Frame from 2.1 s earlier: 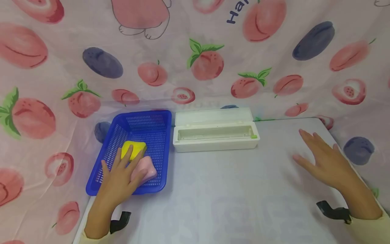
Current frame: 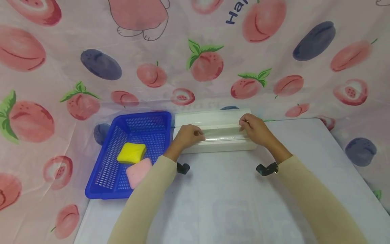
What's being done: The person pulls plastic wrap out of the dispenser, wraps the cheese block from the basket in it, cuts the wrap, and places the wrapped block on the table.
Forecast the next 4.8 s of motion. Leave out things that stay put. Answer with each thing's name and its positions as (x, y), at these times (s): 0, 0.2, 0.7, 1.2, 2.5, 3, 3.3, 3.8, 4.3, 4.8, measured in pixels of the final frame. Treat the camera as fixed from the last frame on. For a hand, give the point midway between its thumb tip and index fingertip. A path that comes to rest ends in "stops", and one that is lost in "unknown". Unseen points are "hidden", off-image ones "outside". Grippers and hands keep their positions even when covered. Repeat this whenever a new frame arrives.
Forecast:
clear plastic wrap: (221, 134) (220, 132) (220, 131) (216, 132) (214, 126) (214, 122) (214, 121) (215, 120) (214, 117) (215, 111)
left hand: (205, 136) (201, 136) (198, 136) (190, 137) (180, 125) (180, 116) (181, 118) (179, 112) (178, 104) (176, 95)
right hand: (241, 124) (242, 122) (245, 121) (246, 124) (244, 116) (249, 108) (246, 107) (249, 104) (251, 98) (255, 89)

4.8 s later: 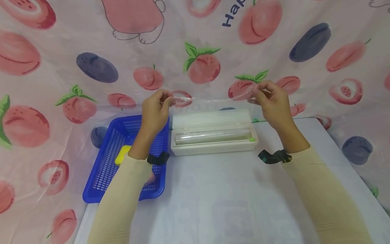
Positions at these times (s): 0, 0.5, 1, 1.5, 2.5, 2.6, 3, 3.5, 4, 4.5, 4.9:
clear plastic wrap: (212, 114) (212, 105) (212, 96) (214, 104) (219, 177) (219, 189) (222, 191) (222, 189) (220, 187) stops
left hand: (173, 97) (170, 85) (164, 69) (163, 80) (178, 204) (183, 218) (190, 230) (191, 231) (192, 216) (186, 219) (185, 220)
right hand: (252, 90) (258, 76) (263, 56) (272, 62) (276, 178) (272, 193) (266, 222) (264, 230) (260, 208) (262, 213) (263, 214)

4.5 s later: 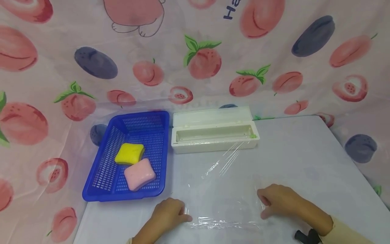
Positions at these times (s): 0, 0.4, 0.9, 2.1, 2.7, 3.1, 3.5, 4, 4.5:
left hand: (187, 218) (186, 218) (189, 209) (153, 176) (134, 170) (133, 172) (133, 174) (133, 174) (135, 163)
right hand: (264, 211) (265, 211) (262, 208) (261, 199) stops

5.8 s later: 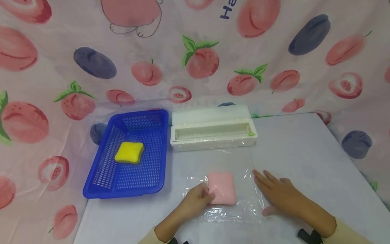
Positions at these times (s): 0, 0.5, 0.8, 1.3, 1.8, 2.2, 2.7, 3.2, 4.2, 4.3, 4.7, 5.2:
clear plastic wrap: (220, 183) (220, 183) (220, 183) (220, 183) (220, 183) (220, 183) (220, 183) (220, 182) (220, 175) stops
left hand: (213, 196) (213, 194) (212, 192) (213, 191) (213, 191) (213, 192) (210, 197) (199, 218) (196, 190) (195, 187) (195, 185) (196, 178)
right hand: (256, 196) (256, 195) (257, 194) (256, 194) (257, 195) (260, 193) (258, 211) (259, 213) (257, 189) (256, 186) (256, 186) (253, 176)

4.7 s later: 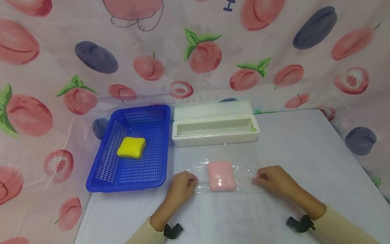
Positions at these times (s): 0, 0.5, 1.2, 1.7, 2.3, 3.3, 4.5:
pink cheese block: (221, 176) (221, 176) (221, 175) (220, 175) (221, 178) (220, 156) (220, 150)
clear plastic wrap: (221, 169) (221, 170) (220, 168) (219, 167) (220, 168) (220, 154) (219, 150)
left hand: (197, 180) (198, 174) (222, 190) (218, 184) (219, 181) (211, 148) (214, 143)
right hand: (257, 182) (255, 172) (230, 187) (228, 181) (229, 180) (229, 150) (227, 143)

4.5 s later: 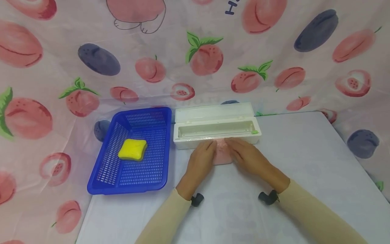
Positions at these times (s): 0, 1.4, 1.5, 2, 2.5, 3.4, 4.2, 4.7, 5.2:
green slide cutter: (254, 132) (255, 130) (254, 130) (253, 131) (245, 132) (226, 134) (200, 136) (184, 138) (179, 138)
left hand: (216, 145) (252, 132) (255, 132) (254, 132) (242, 129) (225, 132) unknown
right hand: (229, 144) (250, 133) stops

